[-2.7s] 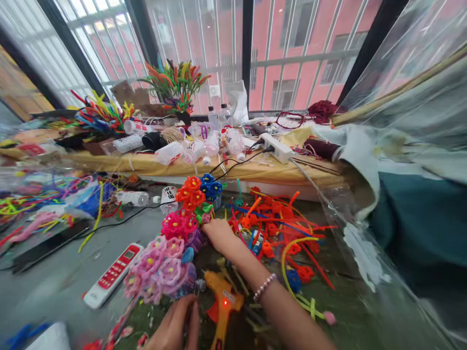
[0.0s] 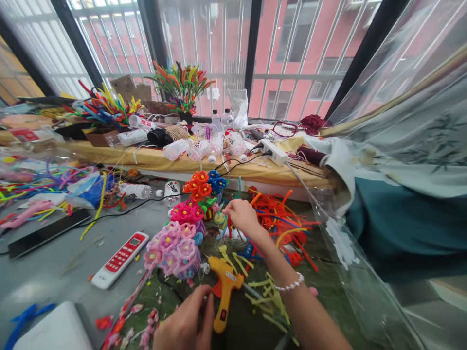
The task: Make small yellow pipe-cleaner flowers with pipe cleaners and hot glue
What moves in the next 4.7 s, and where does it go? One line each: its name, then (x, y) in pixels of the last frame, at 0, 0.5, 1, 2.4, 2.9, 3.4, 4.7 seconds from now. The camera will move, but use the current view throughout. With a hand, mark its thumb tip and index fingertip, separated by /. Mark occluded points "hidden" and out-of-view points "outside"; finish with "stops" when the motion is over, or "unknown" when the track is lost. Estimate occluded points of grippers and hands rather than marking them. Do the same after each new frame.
right hand: (223, 214)/(227, 212) (258, 257)/(270, 274) unknown

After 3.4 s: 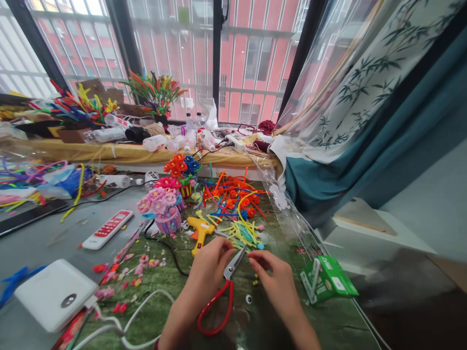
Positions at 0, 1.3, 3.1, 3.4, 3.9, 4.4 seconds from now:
left hand: (229, 251)/(231, 255) (239, 241)/(234, 238) (266, 307)/(271, 311) (284, 317)/(285, 319) (187, 267)/(192, 268) (138, 266)/(143, 267)
right hand: (250, 260)/(246, 261) (252, 220)/(249, 224) unknown

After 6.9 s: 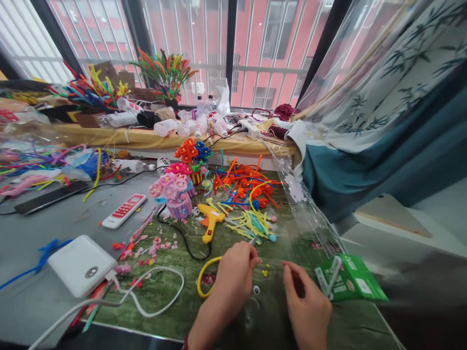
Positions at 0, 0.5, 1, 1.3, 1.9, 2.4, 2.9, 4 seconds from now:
tiny yellow pipe-cleaner snippet: hidden hidden hidden hidden (154, 246) (155, 236) (157, 235) (175, 221)
left hand: (254, 260)/(255, 266) (207, 347)/outside (142, 270)/(143, 273) (148, 263)/(148, 269) (153, 248)/(152, 251) (153, 241)/(156, 241) (153, 240)/(154, 239) (143, 236)/(144, 240)
right hand: (285, 270)/(282, 266) (261, 288)/(264, 266) (266, 284)/(264, 273) (267, 283)/(265, 274) (251, 262)/(247, 257) (149, 232)/(155, 243) (157, 229)/(157, 239) (175, 220)/(176, 225)

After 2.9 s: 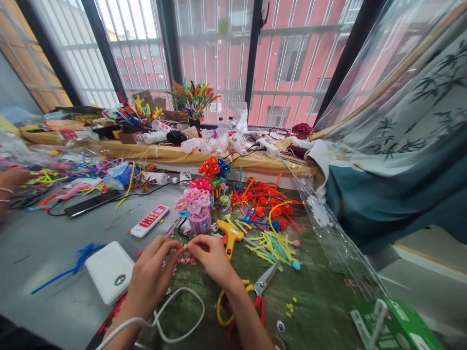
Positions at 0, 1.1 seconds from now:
tiny yellow pipe-cleaner snippet: (185, 247) (202, 235)
left hand: (181, 252)/(182, 251) (172, 246)/(170, 250)
right hand: (186, 241)/(183, 251) (202, 234)/(202, 238)

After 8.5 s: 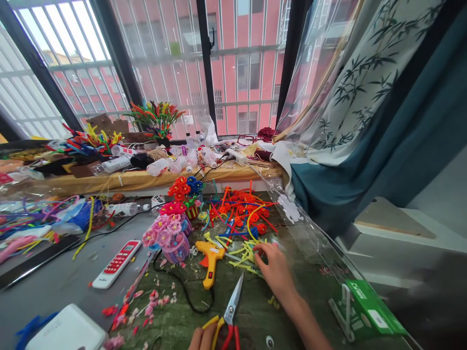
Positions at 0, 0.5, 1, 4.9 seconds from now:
scissors with red and yellow handles: hidden hidden (228, 321) (233, 293)
short yellow pipe cleaner: (252, 252) (252, 252) (246, 242) hidden
right hand: (258, 254)/(252, 254) (255, 259)/(250, 258) (249, 238)/(245, 237) (291, 328)/(285, 322)

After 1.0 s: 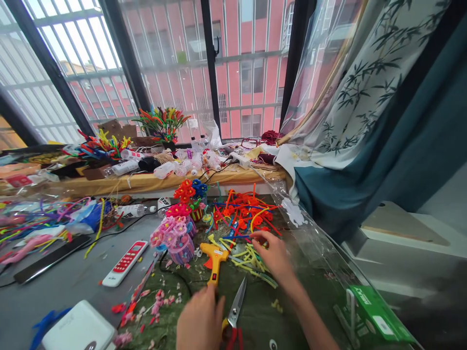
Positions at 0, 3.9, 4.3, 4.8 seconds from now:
scissors with red and yellow handles: (232, 321) (237, 293) (206, 347) (206, 347)
left hand: (216, 280)/(219, 281) (256, 312)/(259, 316) (258, 302)/(263, 305) (257, 304)/(264, 305)
right hand: (253, 240)/(248, 239) (294, 330)/(289, 324) (291, 339)/(283, 317) (293, 317)/(286, 301)

